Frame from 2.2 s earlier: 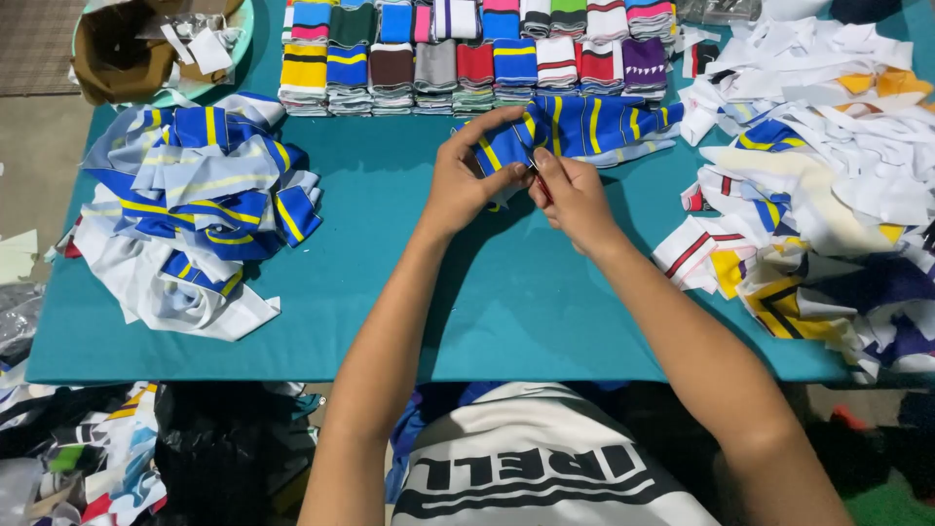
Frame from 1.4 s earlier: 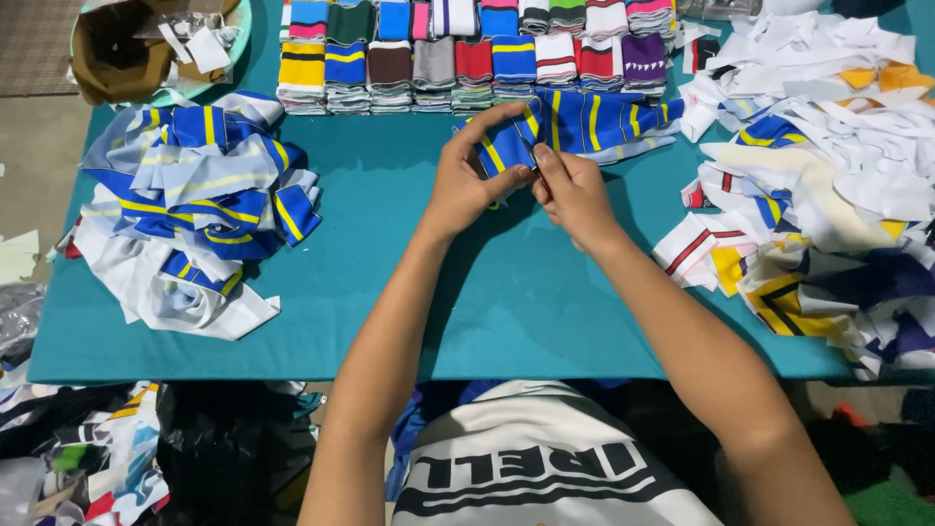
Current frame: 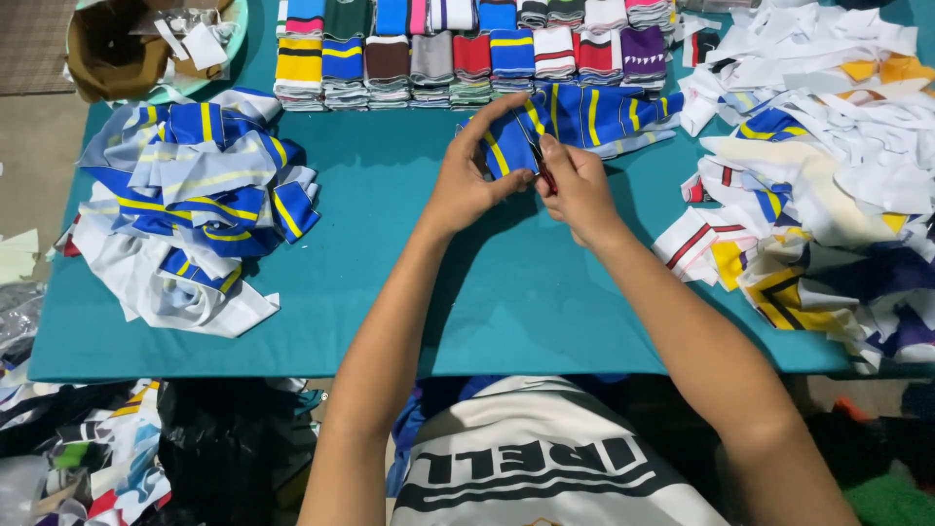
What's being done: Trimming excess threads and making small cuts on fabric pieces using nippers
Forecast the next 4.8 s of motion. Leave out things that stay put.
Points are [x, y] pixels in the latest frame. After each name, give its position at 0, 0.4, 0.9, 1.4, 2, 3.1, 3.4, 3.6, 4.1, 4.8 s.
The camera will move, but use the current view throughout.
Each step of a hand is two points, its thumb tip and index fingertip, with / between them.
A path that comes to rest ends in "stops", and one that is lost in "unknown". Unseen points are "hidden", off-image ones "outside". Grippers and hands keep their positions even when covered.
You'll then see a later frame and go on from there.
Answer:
blue fabric strip with yellow stripes: [564, 118] [563, 119] [565, 117] [564, 117] [564, 117] [565, 117] [542, 120] [532, 135] [539, 141] [547, 133]
red and green thread nippers: [541, 162] [540, 161] [546, 163] [547, 165] [546, 163] [548, 164] [572, 147] [594, 133] [612, 122] [651, 106]
left hand: [533, 169]/[524, 100] [535, 172]/[524, 101] [536, 180]/[528, 102] [537, 179]/[530, 101] [534, 176]/[527, 97] [542, 183]/[529, 100] [478, 113]/[484, 87] [426, 98]/[435, 82] [460, 111]/[465, 99] [477, 129]/[481, 103]
right hand: [542, 140]/[542, 176] [540, 141]/[536, 166] [544, 137]/[540, 165] [547, 138]/[541, 164] [545, 138]/[543, 168] [548, 135]/[548, 170] [535, 144]/[557, 137] [580, 124]/[579, 118] [606, 144]/[604, 139] [614, 102]/[641, 98]

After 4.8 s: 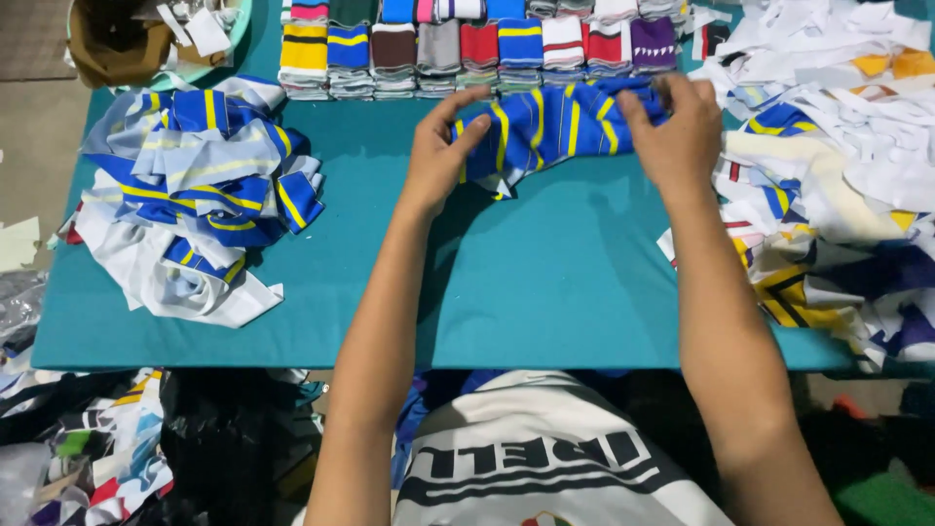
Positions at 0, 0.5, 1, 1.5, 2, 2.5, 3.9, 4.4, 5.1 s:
blue fabric strip with yellow stripes: [555, 124] [571, 138] [588, 118] stops
red and green thread nippers: [662, 98] [668, 76] [567, 157] [548, 171] stops
left hand: [486, 119]/[489, 92] [509, 146]/[512, 115] [511, 143]/[500, 88] [530, 152]/[514, 85] [527, 148]/[509, 84] [527, 148]/[509, 82] [537, 158]/[516, 84] stops
right hand: [624, 93]/[651, 90] [659, 96]/[663, 63] [572, 125]/[544, 154] [543, 143]/[547, 176] [544, 140]/[533, 173] [545, 142]/[534, 172] [548, 141]/[547, 170] stops

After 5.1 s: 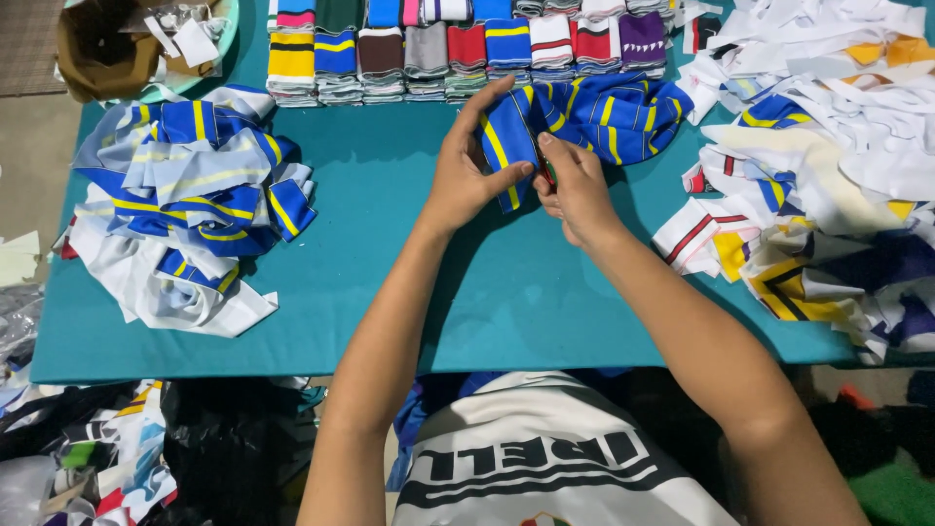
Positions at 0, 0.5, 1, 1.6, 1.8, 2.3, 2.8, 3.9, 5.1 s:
blue fabric strip with yellow stripes: [579, 118] [582, 118] [582, 119] [551, 123] [552, 129] [542, 111] [561, 107] [572, 117] [574, 119]
red and green thread nippers: [545, 168] [548, 165] [550, 164] [588, 132] [607, 133] [654, 87] [695, 78] [546, 161] [539, 173]
left hand: [529, 163]/[507, 84] [537, 170]/[517, 89] [540, 176]/[523, 90] [480, 110]/[484, 86] [443, 104]/[452, 79] [465, 112]/[467, 84] [470, 112]/[477, 84] [502, 132]/[490, 90] [497, 133]/[477, 70]
right hand: [542, 136]/[543, 168] [546, 134]/[546, 170] [545, 133]/[549, 171] [550, 122]/[578, 117] [586, 144]/[610, 127] [623, 82]/[644, 69] [672, 81]/[665, 50] [545, 134]/[539, 185] [533, 146]/[531, 166]

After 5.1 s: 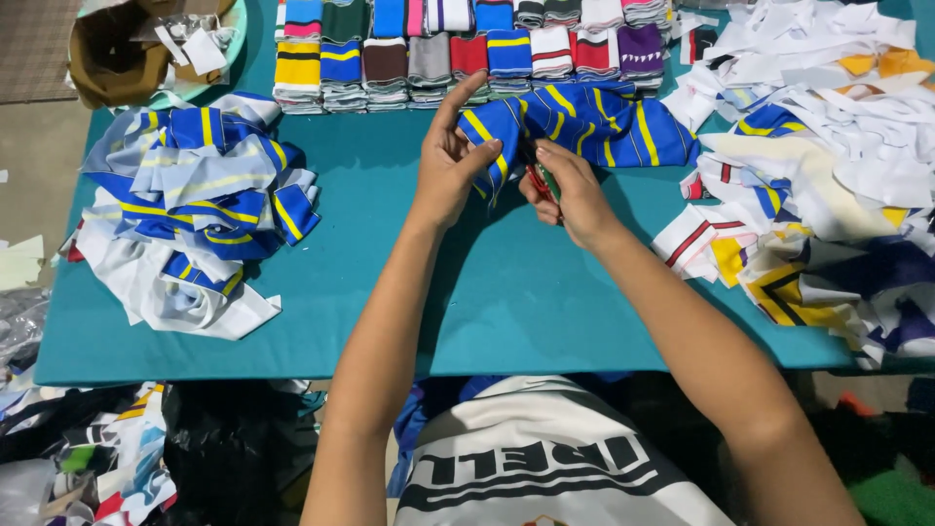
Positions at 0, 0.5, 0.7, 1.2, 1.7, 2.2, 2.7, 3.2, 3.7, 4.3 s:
left hand: [500, 139]/[481, 78] [505, 142]/[481, 80] [514, 149]/[489, 82] [520, 153]/[491, 85] [528, 160]/[499, 89] [530, 162]/[503, 91] [533, 168]/[506, 90] [541, 175]/[520, 94] [537, 175]/[515, 93] [542, 181]/[524, 97]
right hand: [535, 152]/[533, 172] [533, 154]/[526, 170] [537, 151]/[522, 167] [539, 148]/[546, 170] [537, 148]/[537, 170] [543, 144]/[537, 159] [544, 143]/[539, 159] [548, 142]/[543, 159] [550, 141]/[538, 148] [549, 138]/[556, 168]

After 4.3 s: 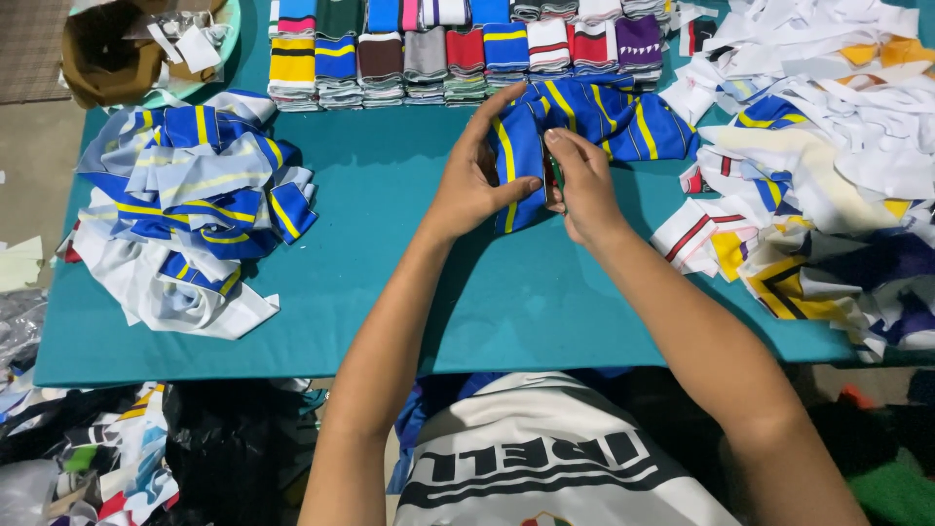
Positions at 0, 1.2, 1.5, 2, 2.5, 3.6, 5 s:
blue fabric strip with yellow stripes: [581, 117] [580, 116] [551, 123] [523, 124] [529, 128] [549, 123] [560, 120]
red and green thread nippers: [552, 169] [551, 167] [580, 131] [608, 113] [621, 106] [572, 125] [560, 148]
left hand: [540, 176]/[520, 91] [540, 181]/[523, 88] [461, 107]/[476, 93] [434, 106]/[424, 74] [446, 122]/[454, 87] [503, 142]/[486, 69] [510, 136]/[498, 95]
right hand: [546, 133]/[553, 163] [543, 133]/[543, 157] [541, 142]/[570, 118] [592, 110]/[593, 93] [610, 98]/[603, 93] [573, 142]/[572, 116] [563, 131]/[541, 138]

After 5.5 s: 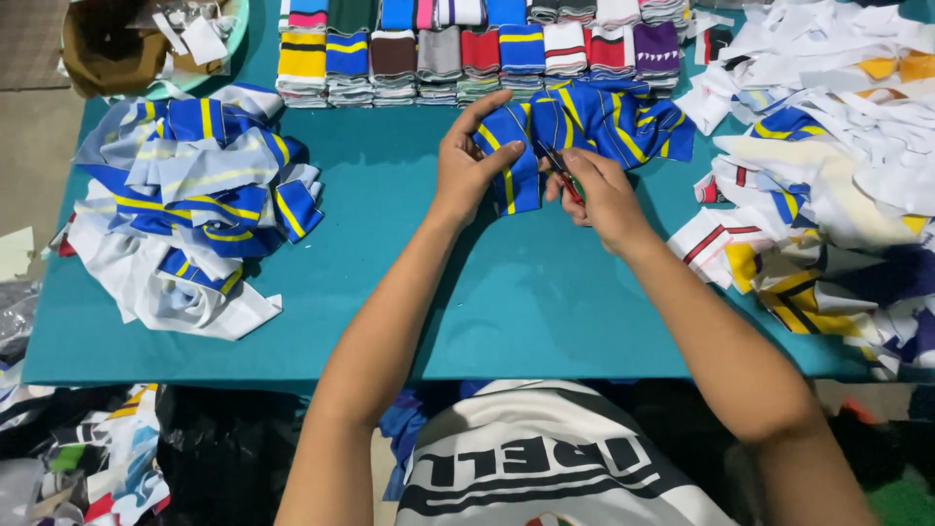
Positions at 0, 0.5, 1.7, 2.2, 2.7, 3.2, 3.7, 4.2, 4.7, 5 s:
blue fabric strip with yellow stripes: [570, 129] [577, 130] [574, 128] [578, 129] [578, 128] [581, 127] [579, 127] [579, 125] [550, 131] [547, 120]
red and green thread nippers: [564, 177] [559, 185] [562, 178] [564, 178] [564, 176] [564, 174] [566, 170] [565, 164] [618, 133] [669, 103]
left hand: [521, 142]/[507, 97] [539, 167]/[531, 100] [555, 178]/[544, 107] [554, 177]/[545, 105] [555, 180]/[547, 105] [560, 185]/[552, 108] [561, 195]/[557, 104] [556, 191]/[551, 103] [450, 102]/[455, 76] [446, 98]/[445, 77]
right hand: [566, 154]/[538, 166] [559, 154]/[552, 190] [565, 148]/[549, 160] [566, 147]/[553, 164] [564, 147]/[552, 164] [565, 146]/[555, 166] [573, 145]/[555, 168] [570, 138]/[557, 168] [609, 139]/[609, 119] [641, 110]/[657, 79]

